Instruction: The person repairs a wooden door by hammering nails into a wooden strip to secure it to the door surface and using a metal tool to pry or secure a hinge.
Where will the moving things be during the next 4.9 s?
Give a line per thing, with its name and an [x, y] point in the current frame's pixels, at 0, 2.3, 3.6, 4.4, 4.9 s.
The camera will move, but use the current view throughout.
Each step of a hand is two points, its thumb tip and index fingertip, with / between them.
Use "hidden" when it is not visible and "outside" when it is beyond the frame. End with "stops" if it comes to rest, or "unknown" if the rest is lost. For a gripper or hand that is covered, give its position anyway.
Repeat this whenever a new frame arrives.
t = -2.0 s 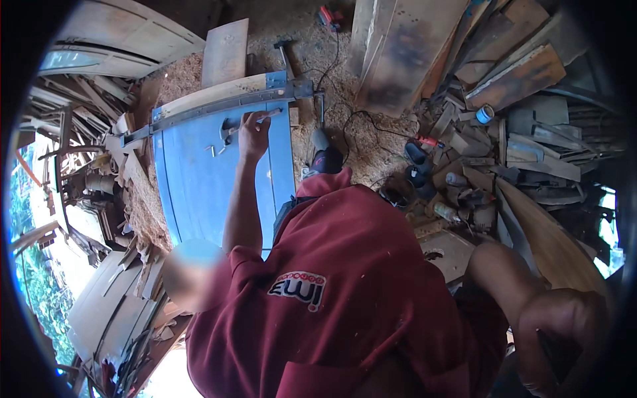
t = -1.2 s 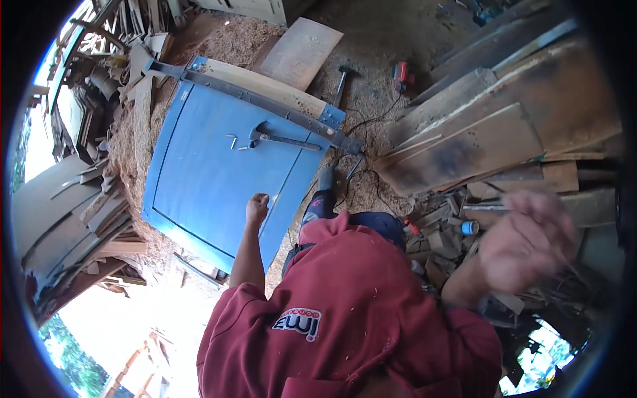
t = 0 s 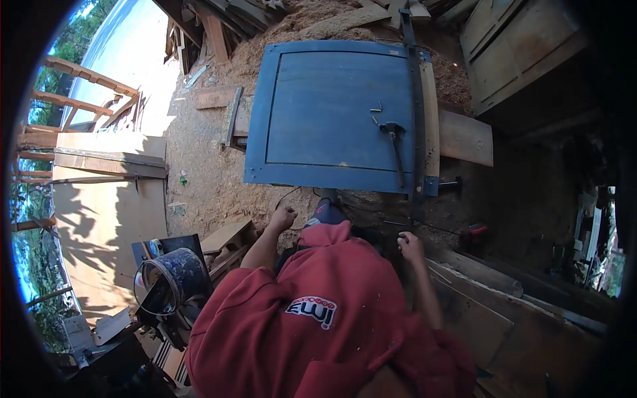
claw hammer: [396, 149] [396, 149] [405, 143] [272, 159] [268, 161]
small wooden dowel: [375, 119] [359, 120] [259, 170] hidden hidden
left hand: [297, 214]/[293, 214] [321, 193]/[320, 191] [263, 171]/[261, 172] stops
right hand: [399, 238]/[400, 233] [362, 128]/[361, 123] [408, 158]/[418, 147] [299, 166]/[287, 154] [293, 163]/[279, 154]

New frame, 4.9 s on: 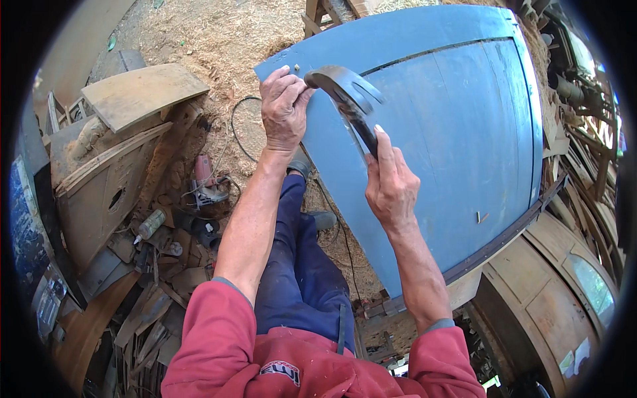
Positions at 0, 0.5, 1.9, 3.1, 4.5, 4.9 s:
claw hammer: [353, 109] [372, 120] [348, 114] [349, 119] [411, 194] [411, 194]
left hand: [310, 88]/[306, 82] [292, 92]/[260, 83] [272, 82]/[302, 80] [273, 84]/[301, 81] [342, 214]/[355, 206] [68, 341]/[45, 302]
right hand: [372, 158]/[384, 126] [369, 160]/[383, 131] [361, 158]/[369, 128] [359, 164]/[371, 131] [349, 256]/[358, 246] [364, 323]/[369, 317]

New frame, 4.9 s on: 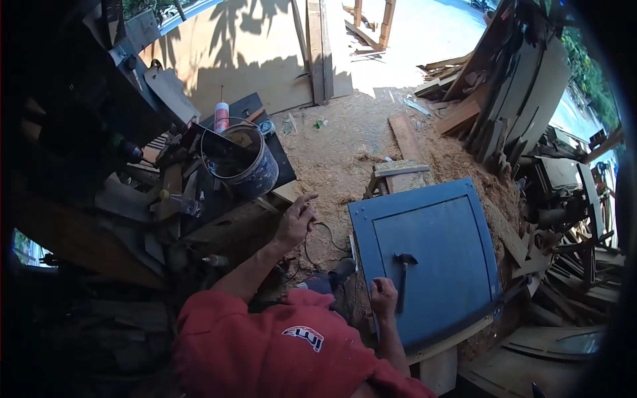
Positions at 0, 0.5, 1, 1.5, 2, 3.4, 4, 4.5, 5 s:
long metal bar clamp: [478, 314] [478, 314] [478, 314] [429, 331] [430, 333] [420, 329] [425, 330] [432, 313] [439, 316]
left hand: [309, 208]/[314, 199] [271, 139]/[269, 131] [355, 275]/[357, 275] [358, 355]/[369, 361] [357, 351]/[360, 359] [357, 360]/[356, 367] [360, 358]/[360, 365] [448, 327]/[454, 306] [450, 322]/[447, 313]
right hand: [373, 284]/[375, 282] [387, 333]/[389, 332] [354, 316]/[356, 316] [348, 359]/[347, 357] [356, 376]/[354, 372] [336, 350]/[342, 346] [339, 362]/[352, 352] [357, 367]/[354, 358] [365, 367]/[362, 358]

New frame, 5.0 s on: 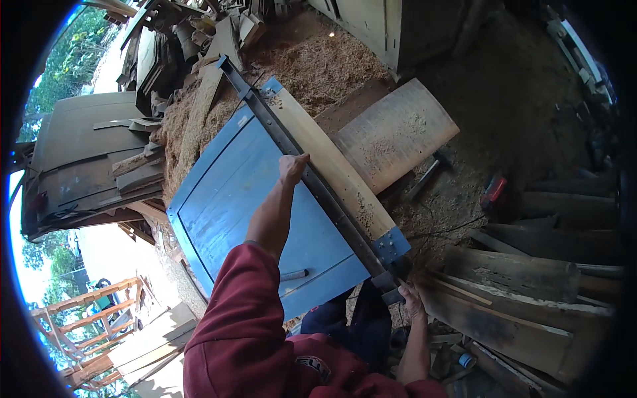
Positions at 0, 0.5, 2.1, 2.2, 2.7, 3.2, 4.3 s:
long metal bar clamp: [311, 177] [312, 173] outside outside outside outside [532, 353]
left hand: [311, 156]/[302, 167] [308, 158]/[301, 162] outside outside outside [367, 314]/[369, 309] [366, 331]/[358, 325]
right hand: [402, 290]/[396, 279] [400, 299]/[396, 285] outside outside unknown

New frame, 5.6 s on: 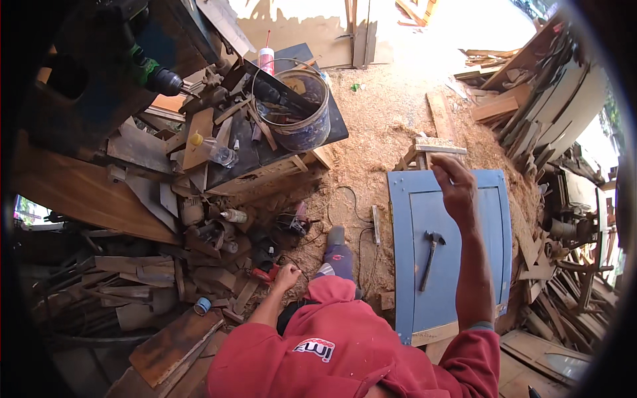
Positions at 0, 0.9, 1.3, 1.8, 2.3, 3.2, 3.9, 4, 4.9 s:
claw hammer: [430, 259] [430, 259] [430, 259] [430, 259] [430, 259] [425, 258] [417, 355] [417, 352] [399, 366]
small wooden dowel: hidden hidden hidden hidden hidden [438, 288] [437, 287] [439, 282] [486, 314]
left hand: [303, 270]/[298, 270] [285, 242]/[283, 246] [282, 237]/[279, 238] [291, 226]/[287, 225] [366, 224]/[363, 222] [425, 279]/[424, 275] [438, 293]/[438, 288] [440, 287]/[439, 282] [488, 316]/[489, 314]
right hand: [439, 169]/[436, 159] [284, 141]/[285, 141] [288, 144]/[287, 143] [312, 123]/[314, 120] [408, 297]/[407, 297] [414, 265]/[420, 263] [406, 348]/[406, 351] [406, 344]/[406, 346] [391, 357]/[389, 357]

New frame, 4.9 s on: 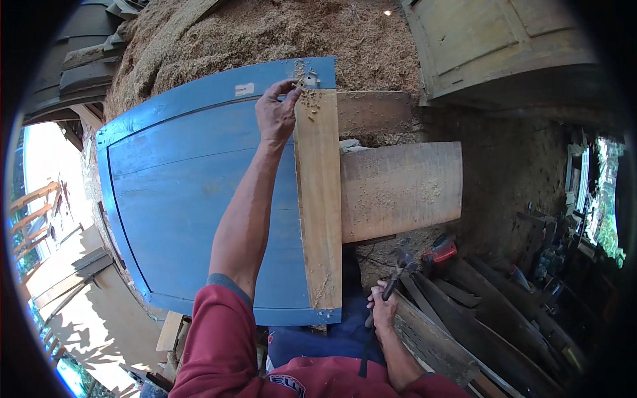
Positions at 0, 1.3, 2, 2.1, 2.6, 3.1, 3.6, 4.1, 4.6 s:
claw hammer: [392, 283] [341, 89] [356, 84] [333, 93] [369, 86] [336, 83] [344, 87] [327, 90] [364, 195]
small wooden dowel: [297, 86] [301, 82] [305, 82] [305, 82] [303, 81] [310, 84] stops
left hand: [296, 88]/[292, 83] [301, 88]/[300, 80] [303, 88]/[300, 81] [305, 88]/[303, 80] [290, 88]/[291, 72] [273, 92]/[261, 66] [272, 92]/[259, 66] [269, 91]/[255, 66] [320, 49]/[304, 57]
right hand: [374, 289]/[377, 283] [356, 134]/[362, 103] [357, 124]/[361, 93] [359, 125]/[361, 95] [359, 125]/[365, 96] [357, 120]/[361, 93] [364, 120]/[372, 91] [353, 126]/[355, 99] [357, 223]/[360, 206]

